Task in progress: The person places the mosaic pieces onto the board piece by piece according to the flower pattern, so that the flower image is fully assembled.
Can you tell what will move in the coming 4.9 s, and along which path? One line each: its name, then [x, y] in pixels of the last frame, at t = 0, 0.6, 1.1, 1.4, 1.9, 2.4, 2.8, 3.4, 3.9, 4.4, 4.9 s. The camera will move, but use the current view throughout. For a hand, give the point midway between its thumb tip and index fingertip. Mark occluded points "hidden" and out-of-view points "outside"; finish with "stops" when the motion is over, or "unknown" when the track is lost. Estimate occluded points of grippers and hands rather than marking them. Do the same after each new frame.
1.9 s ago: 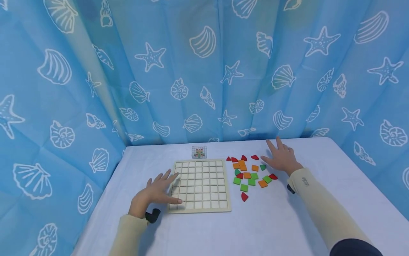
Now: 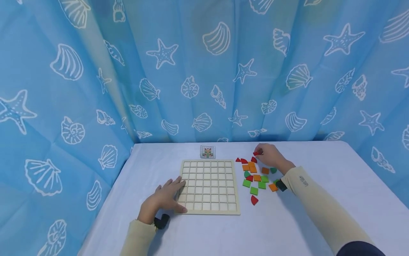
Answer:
red quarter-circle mosaic piece: [257, 153] [245, 155] [237, 157] [230, 156] [224, 160] [218, 164] [214, 168] stops
right hand: [256, 155] [243, 157] [237, 157] [231, 156] [225, 157] [220, 160] [217, 164] stops

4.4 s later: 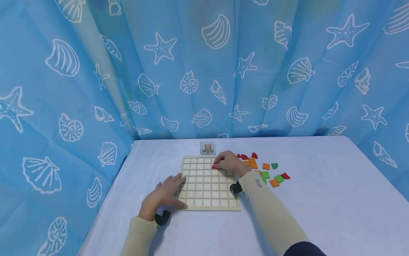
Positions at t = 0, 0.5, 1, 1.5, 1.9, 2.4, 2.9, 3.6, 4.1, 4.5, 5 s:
red triangle mosaic piece: [238, 156] [238, 156] [238, 156] [238, 156] [238, 156] [238, 155] [238, 154] [238, 154] [238, 154] [237, 148] [229, 151]
right hand: [217, 163] [217, 163] [217, 161] [232, 147] [238, 150] [237, 154] [238, 154] [240, 154] [239, 153] [237, 147] [230, 151]

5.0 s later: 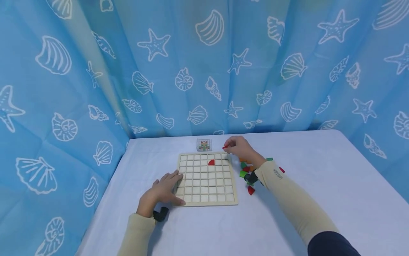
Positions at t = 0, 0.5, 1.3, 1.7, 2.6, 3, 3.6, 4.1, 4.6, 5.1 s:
red triangle mosaic piece: [225, 147] [215, 150] [209, 155] [205, 158] [204, 160] stops
right hand: [226, 147] [218, 150] [212, 156] [208, 158] [207, 160] [207, 161] [207, 158] [211, 155] [220, 150] [231, 147]

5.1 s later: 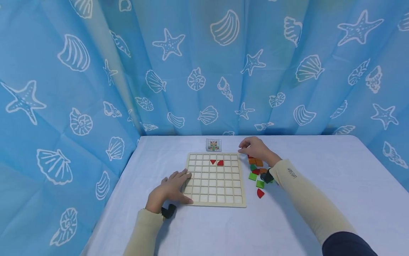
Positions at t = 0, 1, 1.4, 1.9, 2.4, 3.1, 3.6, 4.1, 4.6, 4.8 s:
red quarter-circle mosaic piece: [251, 157] [251, 157] [250, 154] [250, 154] [250, 149] [245, 145] [236, 147] [226, 149] [211, 156] [207, 157]
right hand: [241, 149] [251, 151] [250, 154] [250, 154] [250, 150] [244, 147] [237, 147] [227, 148] [213, 153] [209, 156]

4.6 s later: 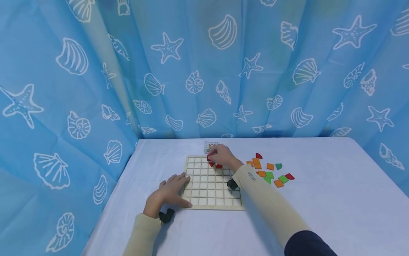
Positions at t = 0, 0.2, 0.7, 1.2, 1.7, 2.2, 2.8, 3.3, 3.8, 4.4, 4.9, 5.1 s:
red quarter-circle mosaic piece: [210, 159] [206, 160] [203, 164] stops
right hand: [212, 155] [208, 158] [206, 161] [206, 163] [208, 159] [230, 156] [246, 153] [252, 154] [249, 162] [247, 158] stops

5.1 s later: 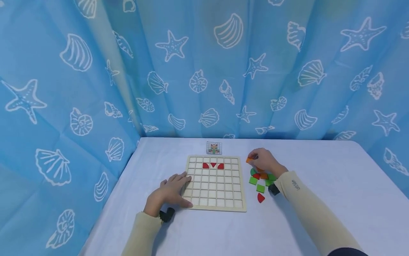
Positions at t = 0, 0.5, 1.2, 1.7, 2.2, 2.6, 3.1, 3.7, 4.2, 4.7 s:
orange square mosaic piece: [249, 161] [249, 161] [249, 160] [248, 160] [244, 154] [234, 152] [216, 158] [206, 168] stops
right hand: [250, 160] [250, 159] [250, 159] [249, 159] [245, 153] [235, 151] [217, 157] [208, 165] stops

